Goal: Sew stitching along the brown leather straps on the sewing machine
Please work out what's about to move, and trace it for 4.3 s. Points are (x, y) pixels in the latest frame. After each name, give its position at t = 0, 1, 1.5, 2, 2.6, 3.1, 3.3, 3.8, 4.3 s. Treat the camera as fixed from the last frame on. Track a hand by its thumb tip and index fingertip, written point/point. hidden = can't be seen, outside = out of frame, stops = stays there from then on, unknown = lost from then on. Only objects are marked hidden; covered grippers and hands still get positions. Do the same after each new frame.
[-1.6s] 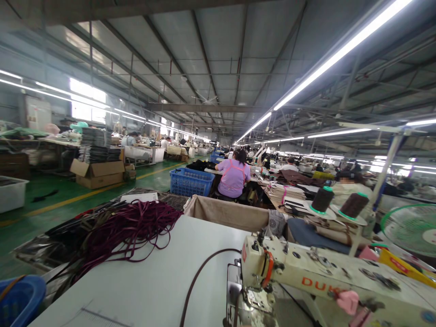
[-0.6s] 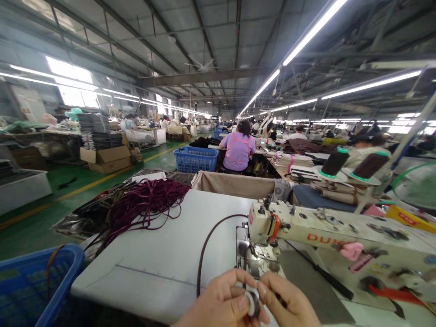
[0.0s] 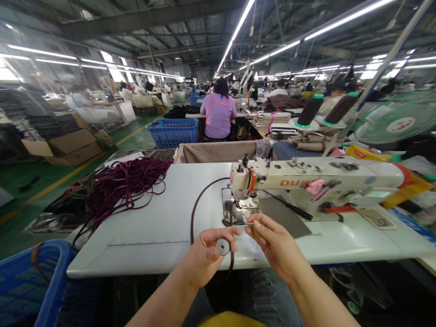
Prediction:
silver metal bobbin: (223, 246) (244, 283) (240, 275) (237, 263) (231, 250) (231, 253) stops
left hand: (217, 252)/(231, 246) (246, 282)/(253, 285) (241, 272)/(247, 276) (239, 260)/(244, 265) (231, 246)/(238, 252) (230, 250)/(238, 255) (230, 250)/(238, 256) (229, 248)/(237, 255) (230, 251)/(238, 258)
right hand: (253, 220)/(250, 222) (297, 221)/(292, 234) (345, 235)/(329, 239) (339, 235)/(341, 254) (364, 249)/(364, 250) (336, 177)/(331, 178) (315, 161)/(313, 159) (297, 160)/(294, 156) (299, 165)/(303, 154)

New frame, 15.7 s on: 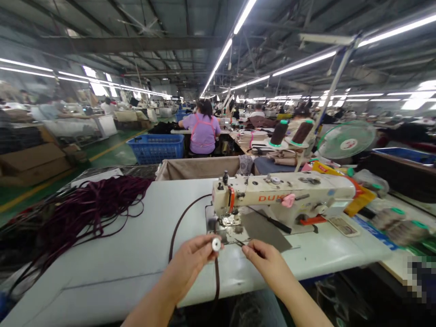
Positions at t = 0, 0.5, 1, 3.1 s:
silver metal bobbin: (217, 244) (210, 221) (209, 222) hidden
small dark thread snips: (243, 244) (229, 256) (228, 257) hidden
left hand: (214, 244)/(221, 240) (209, 222)/(213, 218) (208, 223)/(212, 218) unknown
right hand: (243, 246)/(253, 260) (226, 257)/(239, 269) (221, 255)/(232, 268) unknown

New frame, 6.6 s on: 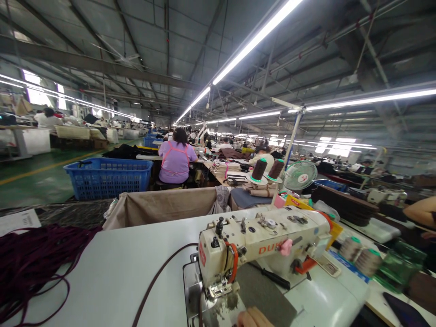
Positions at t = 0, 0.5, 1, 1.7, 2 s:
brown leather strap: (157, 275) (157, 275) (157, 275) (139, 308) (138, 308)

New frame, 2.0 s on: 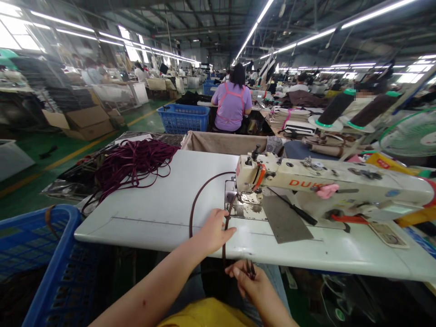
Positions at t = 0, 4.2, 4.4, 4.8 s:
brown leather strap: (201, 191) hidden hidden (218, 185)
small dark thread snips: (250, 268) (260, 216) (250, 214) (245, 217)
right hand: (232, 266)/(229, 271) (253, 214)/(254, 216) (246, 212)/(247, 214) (238, 214)/(241, 218)

